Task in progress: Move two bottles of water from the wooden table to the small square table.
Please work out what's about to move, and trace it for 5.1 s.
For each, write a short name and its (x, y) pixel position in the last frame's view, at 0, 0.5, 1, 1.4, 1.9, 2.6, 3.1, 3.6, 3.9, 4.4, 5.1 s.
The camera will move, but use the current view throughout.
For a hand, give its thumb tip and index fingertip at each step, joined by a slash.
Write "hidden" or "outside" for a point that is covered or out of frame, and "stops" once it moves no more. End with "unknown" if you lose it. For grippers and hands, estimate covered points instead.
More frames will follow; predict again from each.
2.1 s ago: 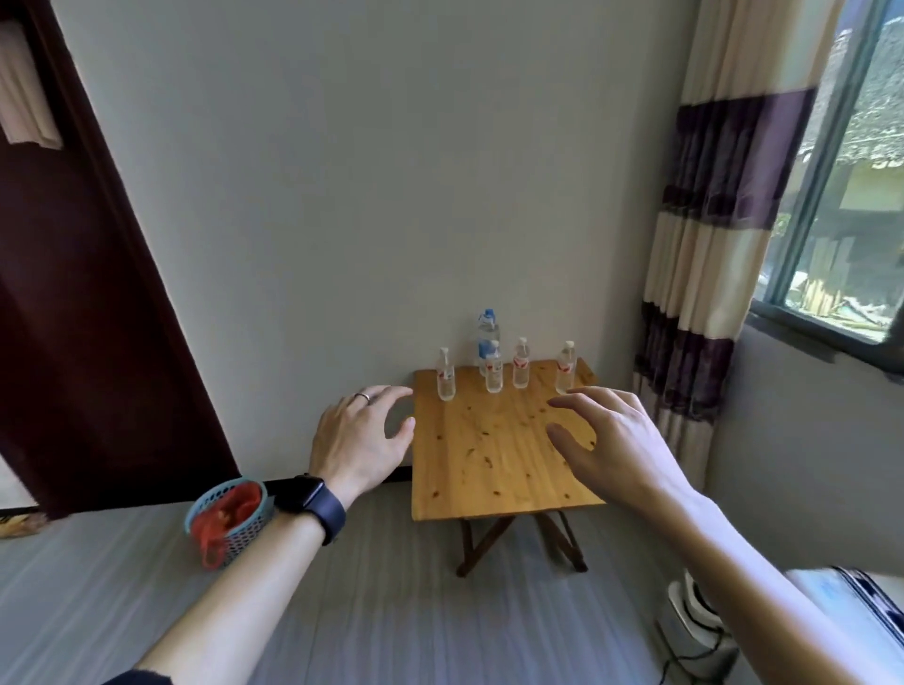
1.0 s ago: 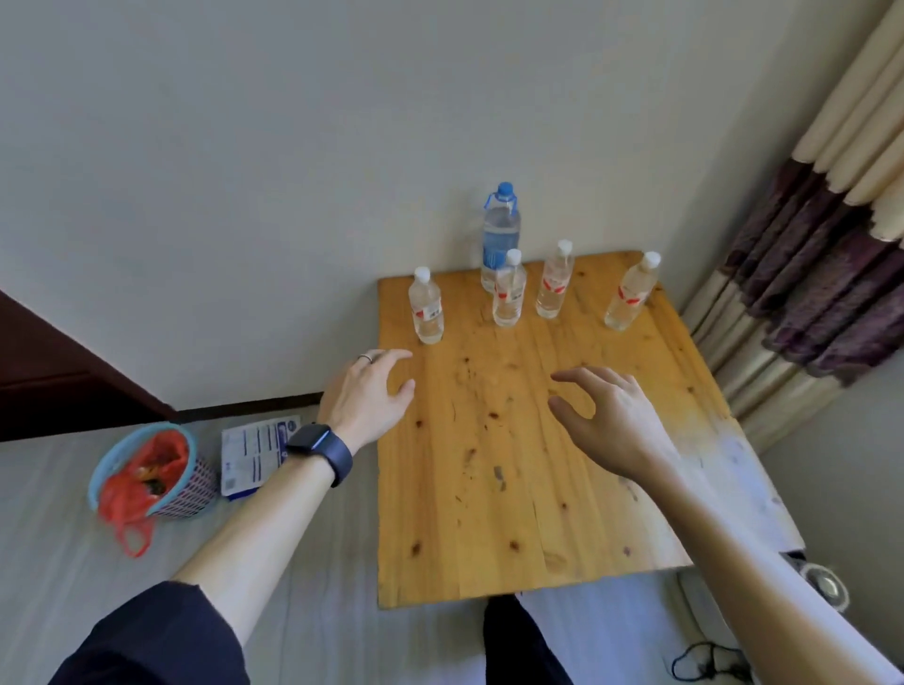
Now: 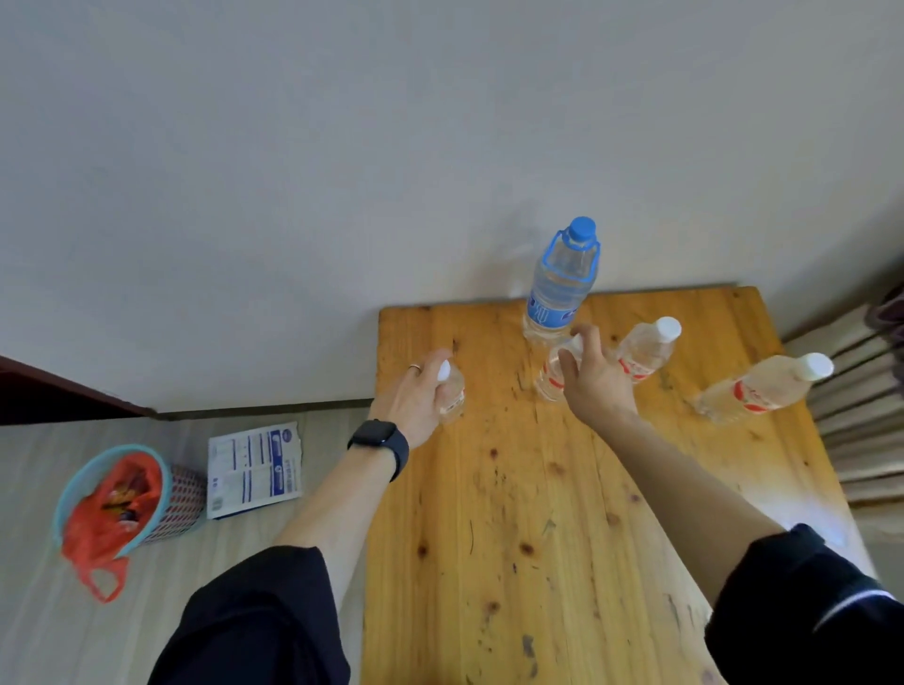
small white-capped water bottle: (448, 387) (436, 486) (454, 611) (450, 605) (448, 597) outside hidden hidden hidden hidden hidden
small white-capped water bottle: (559, 369) (552, 480) (514, 638) (521, 637) (521, 631) outside hidden hidden hidden hidden hidden
left hand: (436, 388)/(445, 353) (430, 491)/(412, 469) (457, 655)/(433, 621) (467, 653)/(427, 580) (480, 649)/(460, 610) outside unknown
right hand: (565, 352)/(574, 334) (565, 497)/(570, 474) outside/(515, 663) outside/(550, 613) (482, 675)/(533, 629) outside unknown

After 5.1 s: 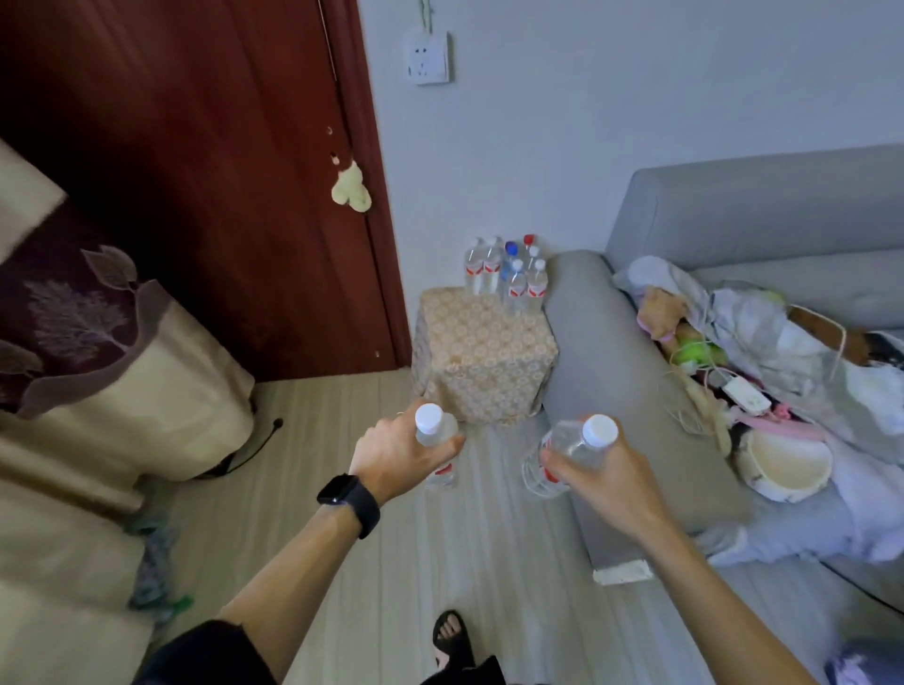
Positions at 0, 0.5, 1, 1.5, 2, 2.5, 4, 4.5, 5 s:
small white-capped water bottle: (436, 445) (469, 329) (473, 288) (465, 285) (473, 303) (475, 304) (476, 268) stops
small white-capped water bottle: (568, 453) (569, 329) (539, 284) (511, 277) (507, 302) (500, 301) (490, 269) stops
left hand: (464, 433)/(437, 422) (492, 309)/(474, 309) (491, 267)/(475, 269) (480, 267)/(467, 268) (487, 287)/(475, 285) (484, 291)/(471, 283) (478, 255)/(474, 253) (478, 258)/(476, 251) (473, 249)/(470, 244)
right hand: (542, 454)/(572, 433) (552, 318)/(573, 307) (526, 263)/(542, 260) (497, 263)/(508, 260) (497, 286)/(506, 286) (494, 288)/(500, 282) (497, 256)/(492, 253) (492, 256)/(490, 245) (504, 234)/(502, 234)

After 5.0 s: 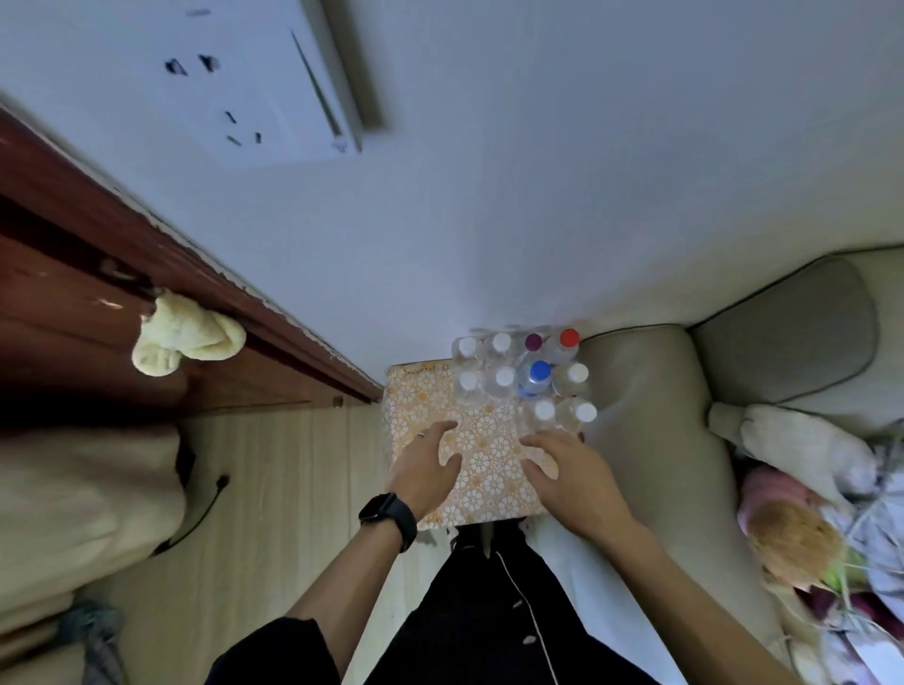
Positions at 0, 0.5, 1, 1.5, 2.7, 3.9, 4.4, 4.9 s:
left hand: (460, 452)/(456, 419) (429, 481)/(419, 442) outside/(203, 674) unknown
right hand: (524, 460)/(519, 439) (505, 483)/(493, 460) (328, 607)/(309, 574) outside unknown

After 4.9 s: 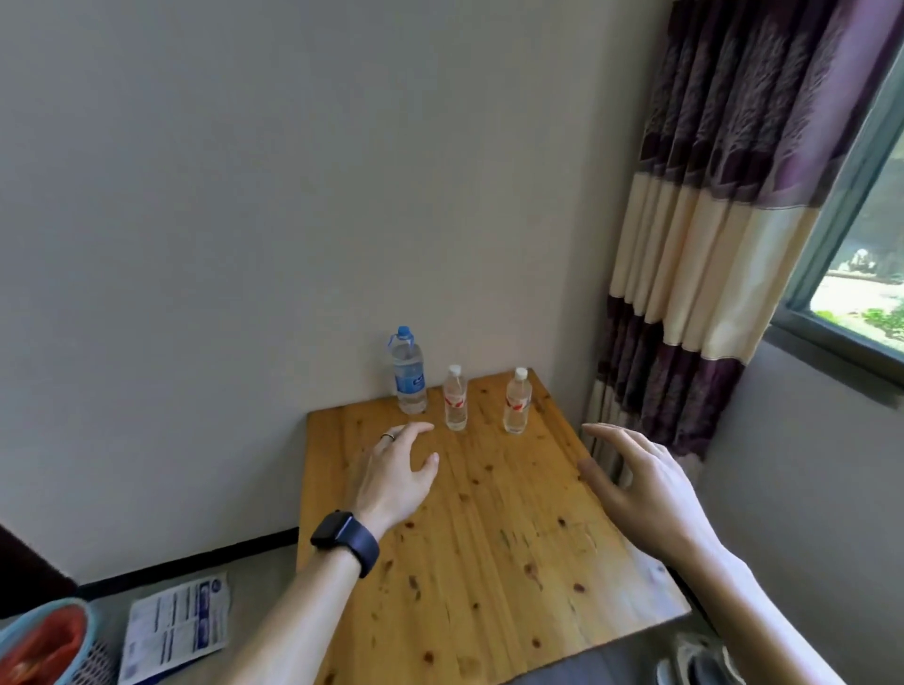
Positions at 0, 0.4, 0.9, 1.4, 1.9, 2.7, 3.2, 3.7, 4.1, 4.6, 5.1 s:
small white-capped water bottle: (455, 398) (455, 398) (460, 398) (452, 410) (447, 489) (465, 572) (484, 567) outside hidden hidden hidden
small white-capped water bottle: (517, 401) (517, 401) (515, 401) (516, 402) (515, 497) (517, 552) (549, 581) outside hidden hidden hidden
left hand: (436, 452)/(433, 425) (454, 387)/(449, 372) (465, 376)/(455, 362) (448, 393)/(443, 386) (452, 460)/(436, 459) (488, 555)/(458, 517) (510, 558)/(497, 535) outside unknown
right hand: (579, 461)/(581, 425) (536, 390)/(539, 375) (510, 371)/(519, 369) (511, 373)/(518, 377) (515, 473)/(516, 462) (493, 532)/(512, 506) (531, 542)/(555, 542) outside unknown

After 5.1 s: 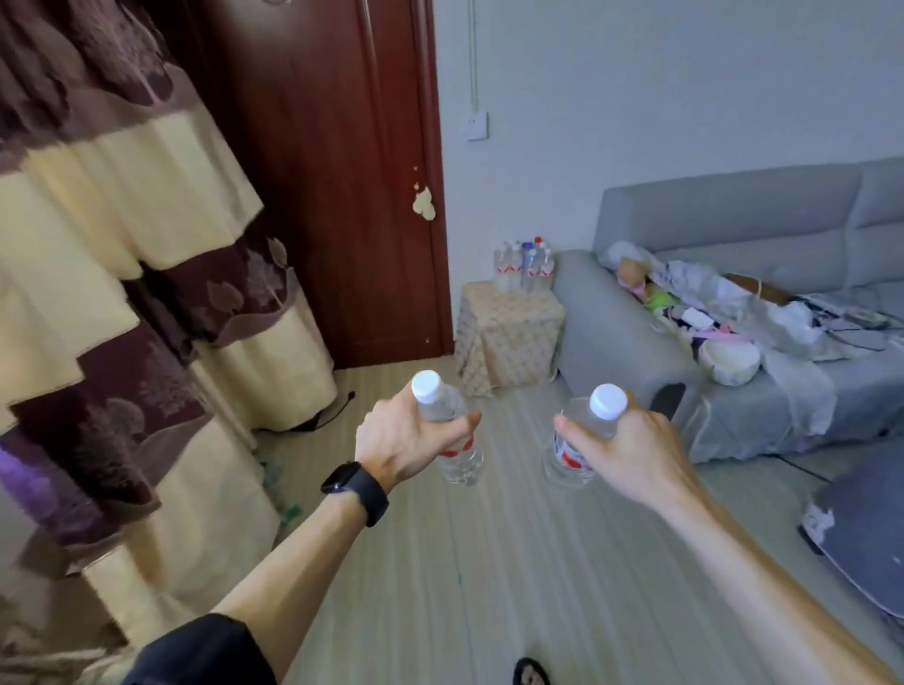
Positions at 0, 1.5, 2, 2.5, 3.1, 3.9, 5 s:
small white-capped water bottle: (448, 427) (487, 193) (491, 187) (506, 230) (502, 248) (508, 238) (498, 210)
small white-capped water bottle: (583, 435) (533, 202) (527, 199) (525, 232) (523, 253) (517, 242) (507, 207)
left hand: (479, 412)/(436, 415) (496, 207)/(481, 214) (500, 206)/(488, 208) (516, 253)/(504, 251) (507, 270)/(499, 270) (511, 259)/(506, 258) (451, 250)/(444, 252)
right hand: (556, 420)/(609, 438) (527, 208)/(538, 214) (521, 209)/(529, 213) (517, 244)/(526, 248) (521, 266)/(524, 265) (517, 255)/(520, 254) (474, 227)/(468, 229)

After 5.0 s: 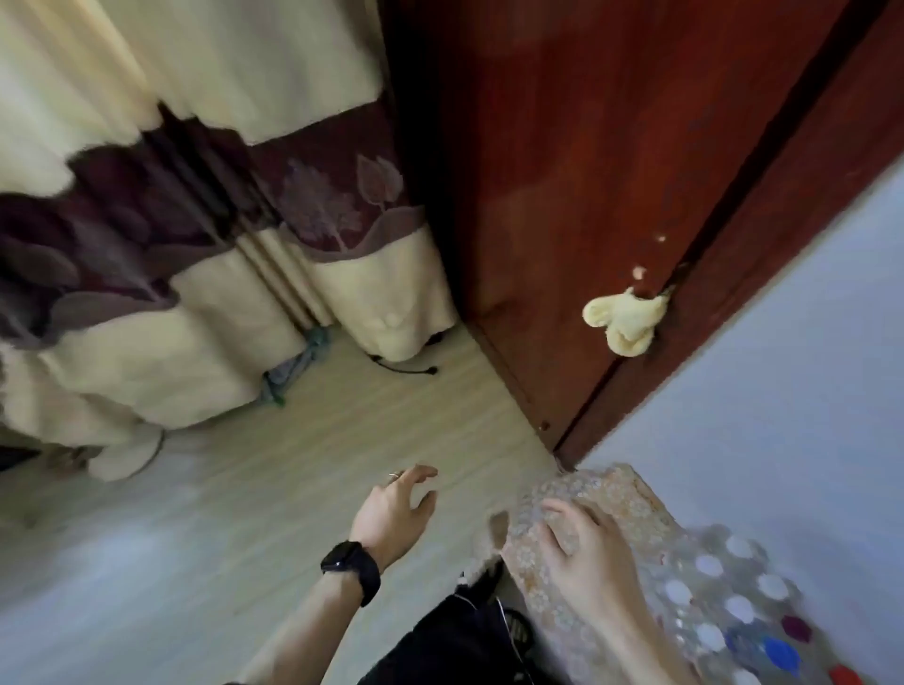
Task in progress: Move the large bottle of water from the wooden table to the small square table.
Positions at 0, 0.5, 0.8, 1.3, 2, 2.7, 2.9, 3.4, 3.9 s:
left hand: (435, 489)/(438, 468) outside outside unknown
right hand: (538, 527)/(538, 505) outside outside unknown

